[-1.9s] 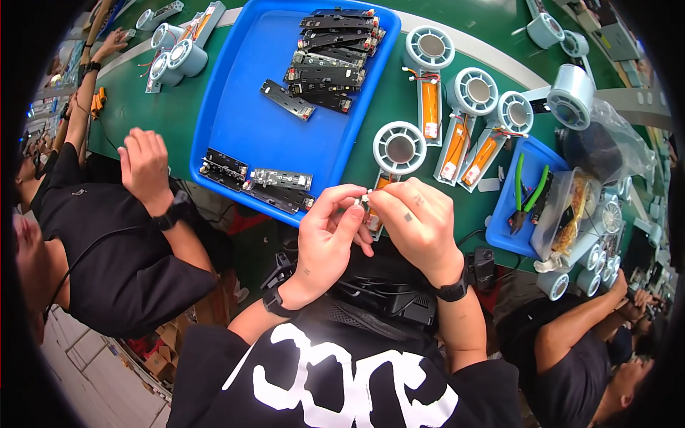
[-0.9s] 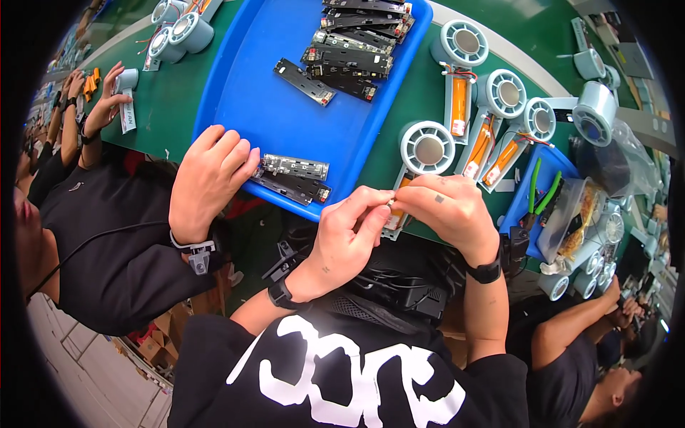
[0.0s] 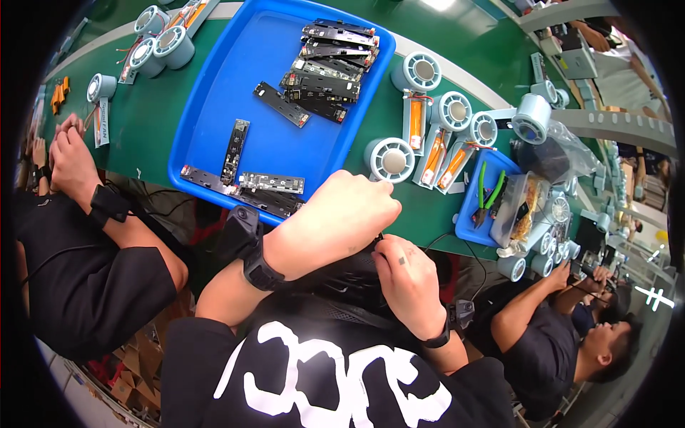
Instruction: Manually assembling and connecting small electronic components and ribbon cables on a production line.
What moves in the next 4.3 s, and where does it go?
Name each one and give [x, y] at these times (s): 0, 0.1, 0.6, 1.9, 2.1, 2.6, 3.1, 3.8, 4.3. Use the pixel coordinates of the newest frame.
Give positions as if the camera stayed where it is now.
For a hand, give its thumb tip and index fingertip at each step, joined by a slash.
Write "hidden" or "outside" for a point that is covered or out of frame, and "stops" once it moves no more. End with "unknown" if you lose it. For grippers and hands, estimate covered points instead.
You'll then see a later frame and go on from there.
narrow black circuit board: [379, 240] [380, 234] [426, 213] [422, 223] [422, 214] [421, 214] [416, 213] [420, 215] [423, 217]
left hand: [369, 214]/[375, 209] [373, 207]/[377, 201] [398, 205]/[404, 197] [407, 211]/[404, 206] [405, 210]/[403, 209] [406, 212]/[399, 215] [402, 213]/[397, 211] [411, 207]/[408, 206] [385, 222]/[384, 205]
right hand: [378, 253]/[382, 243] [382, 254]/[386, 247] [423, 223]/[423, 196] [423, 217]/[428, 195] [420, 221]/[427, 197] [416, 225]/[422, 205] [418, 225]/[419, 207] [435, 213]/[435, 204] [423, 227]/[423, 214]

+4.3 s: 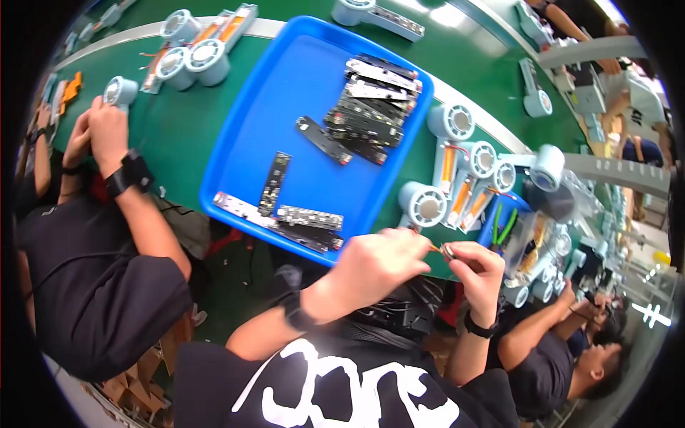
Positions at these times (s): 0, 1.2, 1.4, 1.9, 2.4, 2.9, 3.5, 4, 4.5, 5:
narrow black circuit board: [447, 255] [452, 266] [451, 266] [449, 254] [438, 252] [436, 253] [433, 252] [430, 251] [430, 249] [424, 250]
left hand: [417, 260]/[419, 246] [424, 254]/[435, 241] [413, 247]/[424, 234] [423, 252]/[425, 246] [428, 250]/[427, 245] [422, 249]/[424, 246] [418, 246]/[423, 244] [419, 248]/[423, 242] [416, 249]/[422, 242] [411, 247]/[412, 242]
right hand: [447, 264]/[448, 252] [454, 262]/[461, 245] [456, 261]/[462, 243] [444, 261]/[456, 244] [431, 261]/[442, 246] [430, 263]/[439, 249] [427, 261]/[434, 247] [427, 261]/[433, 245] [430, 257]/[430, 243] [427, 257]/[426, 246]

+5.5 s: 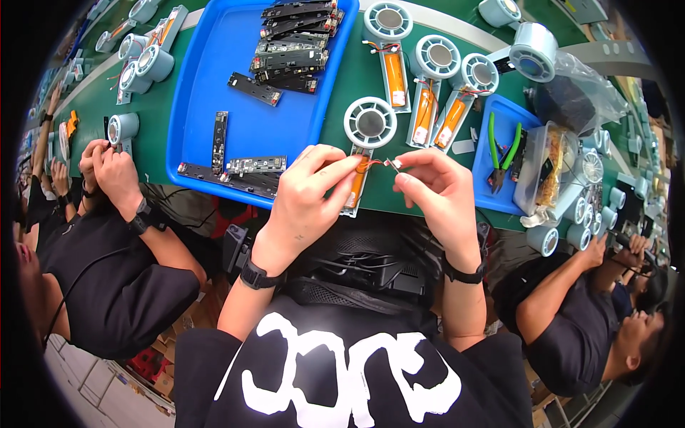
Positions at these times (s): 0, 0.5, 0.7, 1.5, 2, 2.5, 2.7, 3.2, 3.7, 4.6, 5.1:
light blue handheld fan body: [366, 137] [362, 131] [365, 126] [365, 135] [370, 133] [371, 130] [369, 132] [375, 130] [366, 129] [378, 133] [373, 79]
narrow black circuit board: [395, 168] [379, 157] [377, 158] [384, 159] [390, 176] [388, 171] [387, 165] [390, 166] [391, 169] [393, 163] hidden
left hand: [353, 174]/[354, 159] [361, 162]/[363, 147] [362, 159]/[365, 140] [353, 157]/[359, 147] [355, 176]/[361, 151] [352, 180]/[362, 152] [355, 185]/[360, 149] [356, 183]/[367, 152] [360, 211]/[365, 163] [362, 206]/[365, 156] [187, 54]/[172, 44]
right hand: [395, 179]/[395, 164] [380, 168]/[384, 151] [379, 171]/[382, 154] [384, 169]/[390, 156] [379, 170]/[388, 153] [381, 169]/[389, 152] [381, 168]/[389, 153] [382, 166]/[390, 150] [382, 164]/[387, 151] [388, 170]/[388, 149] [391, 129]/[392, 90]

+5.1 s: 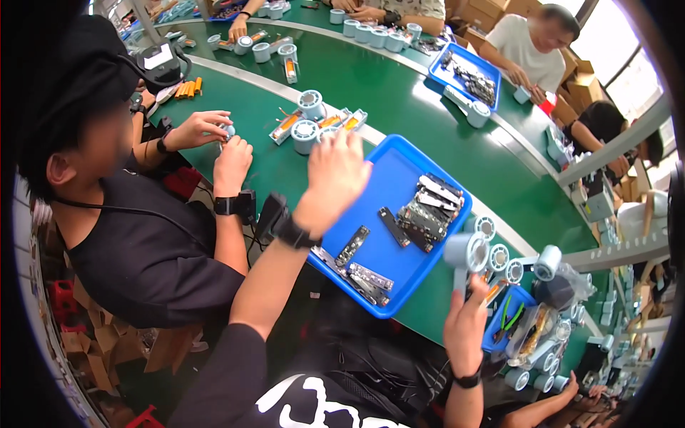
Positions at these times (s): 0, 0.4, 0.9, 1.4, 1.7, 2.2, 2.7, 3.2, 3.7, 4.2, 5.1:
light blue handheld fan body: [466, 260] [503, 167] [520, 174] [540, 213] stops
light blue handheld fan body: [335, 132] [341, 132] [341, 141] [390, 327] [445, 314] [448, 285] stops
narrow black circuit board: [394, 227] [394, 227] [394, 227] [394, 227] [394, 227] [394, 227] [388, 240] [404, 252] [409, 294] [436, 296] [433, 276]
left hand: [365, 167]/[360, 150] [340, 155]/[330, 130] [344, 162]/[335, 124] [372, 324]/[409, 313] [411, 308]/[435, 289] [413, 253]/[419, 239] [376, 242]/[384, 229] [389, 257]/[390, 248] [411, 310]/[415, 293] [430, 299]/[430, 289] [430, 280]/[437, 277]
right hand: [459, 289]/[473, 270] [496, 180]/[512, 167] [507, 179]/[526, 172] [401, 347]/[402, 318] [420, 339]/[433, 334] [426, 300]/[439, 304] [440, 312]/[447, 307] [453, 315]/[453, 311] [471, 308]/[470, 300] [452, 323]/[452, 317] [449, 298]/[459, 293]

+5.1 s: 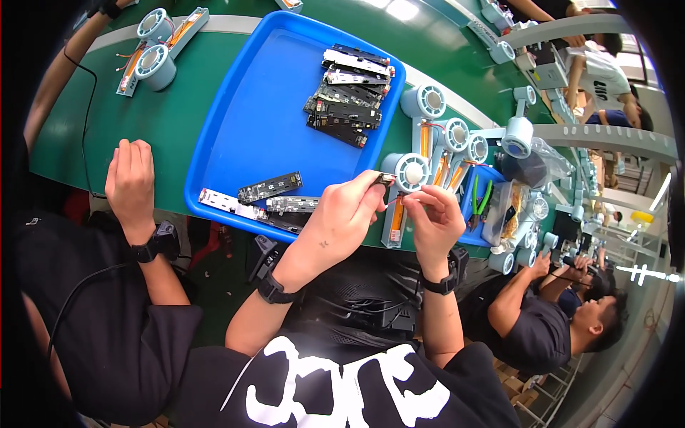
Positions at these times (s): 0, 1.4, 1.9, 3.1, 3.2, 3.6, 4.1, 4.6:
narrow black circuit board: [382, 181] [415, 195] [405, 200] [416, 207] [414, 207] [413, 205] [413, 210] [446, 217]
left hand: [380, 186]/[386, 177] [406, 200]/[385, 196] [389, 196]/[374, 192] [385, 218]/[385, 189] [383, 219]/[382, 190] [372, 209]/[380, 190] [371, 212]/[380, 197] [389, 209]/[394, 189]
right hand: [408, 198]/[420, 189] [396, 234]/[400, 231] [415, 214]/[424, 215] [389, 206]/[395, 200] [390, 205]/[396, 200] [390, 207]/[397, 202] [387, 210]/[395, 203] [412, 228]/[428, 199]

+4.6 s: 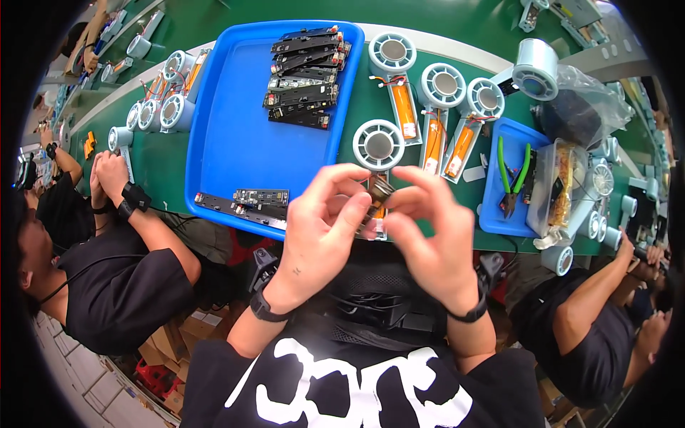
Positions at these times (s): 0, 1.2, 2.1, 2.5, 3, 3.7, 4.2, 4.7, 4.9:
narrow black circuit board: [375, 199] [411, 209] [408, 212] [409, 211] [409, 204] [406, 207] [403, 211] [422, 209] [423, 208]
left hand: [357, 194]/[365, 170] [387, 210]/[389, 202] [377, 207]/[389, 197] [382, 203]/[389, 197] [387, 202]/[388, 195] [388, 204]/[386, 198] [386, 207]/[379, 195] [363, 199]/[366, 178] [370, 203]/[380, 190]
right hand: [388, 216]/[400, 176] [407, 221]/[411, 192] [402, 221]/[403, 194] [402, 222]/[405, 195] [401, 220]/[408, 195] [396, 222]/[401, 199] [396, 230]/[398, 203] [417, 205]/[424, 177] [423, 201]/[429, 174]

